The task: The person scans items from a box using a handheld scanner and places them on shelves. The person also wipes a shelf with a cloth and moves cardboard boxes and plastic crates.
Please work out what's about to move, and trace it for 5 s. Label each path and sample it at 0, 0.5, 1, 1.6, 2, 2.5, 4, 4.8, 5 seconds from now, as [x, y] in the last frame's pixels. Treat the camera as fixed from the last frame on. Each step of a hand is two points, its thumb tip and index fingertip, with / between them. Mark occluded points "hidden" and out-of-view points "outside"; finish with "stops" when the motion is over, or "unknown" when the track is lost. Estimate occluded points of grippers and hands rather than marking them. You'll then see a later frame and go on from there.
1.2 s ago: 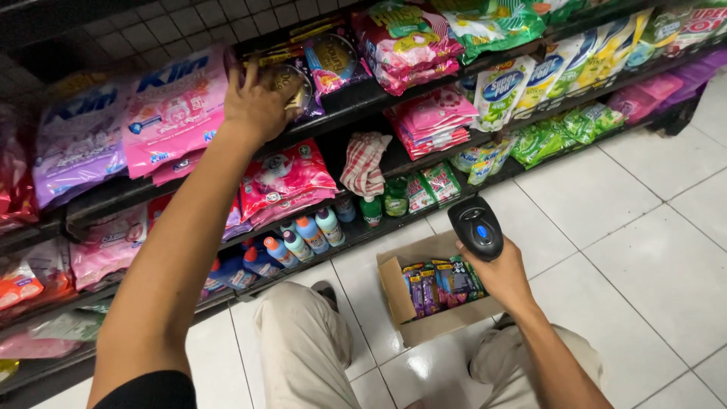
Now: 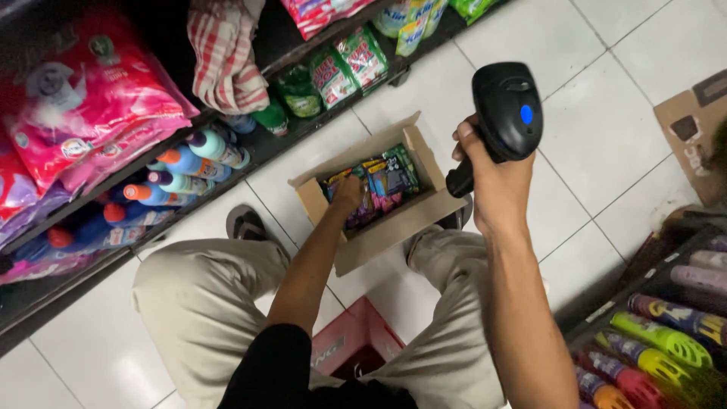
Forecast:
black handheld barcode scanner: [503, 116] [488, 116] [405, 217] [350, 249] [339, 303] [372, 293] [438, 210] [471, 271] [422, 267]
purple Downy sachet pack: hidden [368, 159] [333, 217] [325, 204] [319, 194] [274, 206] [334, 234] [176, 107] [154, 119]
left hand: [364, 189]/[360, 189] [354, 167]/[364, 159] [294, 201]/[306, 187] [317, 221]/[361, 222] [282, 210]/[325, 200] [209, 206]/[275, 187] [304, 235]/[323, 214] [124, 104]/[105, 70] [101, 106]/[64, 77]
right hand: [461, 130]/[467, 126] [452, 131]/[453, 132] [376, 240]/[382, 221] [356, 266]/[365, 238] [344, 316]/[344, 286] [398, 307]/[387, 275] [387, 236]/[402, 225] [438, 297]/[439, 293] [402, 287]/[403, 282]

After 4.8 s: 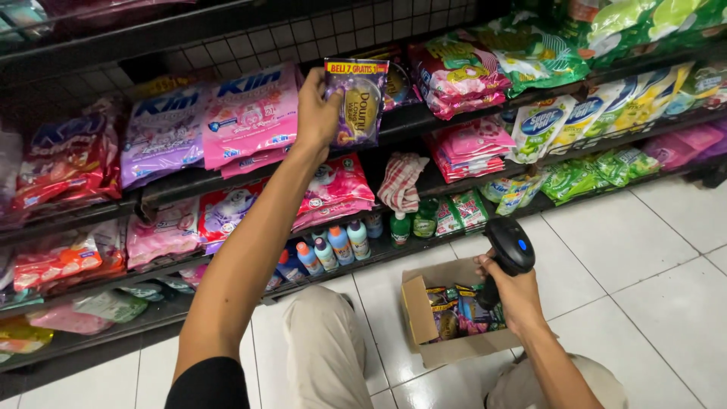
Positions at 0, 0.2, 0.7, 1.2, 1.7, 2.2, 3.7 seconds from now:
black handheld barcode scanner: [509, 249] [472, 248] [499, 265] [503, 224] [501, 212] [524, 164] [561, 171]
purple Downy sachet pack: [356, 103] [328, 110] [348, 137] [352, 53] [354, 21] outside [295, 33]
left hand: [340, 94]/[335, 76] [314, 95]/[302, 76] [338, 138]/[355, 104] [350, 80]/[391, 61] [350, 49]/[394, 25] [377, 2]/outside [407, 227]/[406, 224]
right hand: [481, 263]/[482, 261] [453, 258]/[455, 256] [477, 274]/[476, 272] [480, 235]/[482, 233] [479, 223]/[478, 222] [494, 184]/[495, 182] [527, 174]/[534, 171]

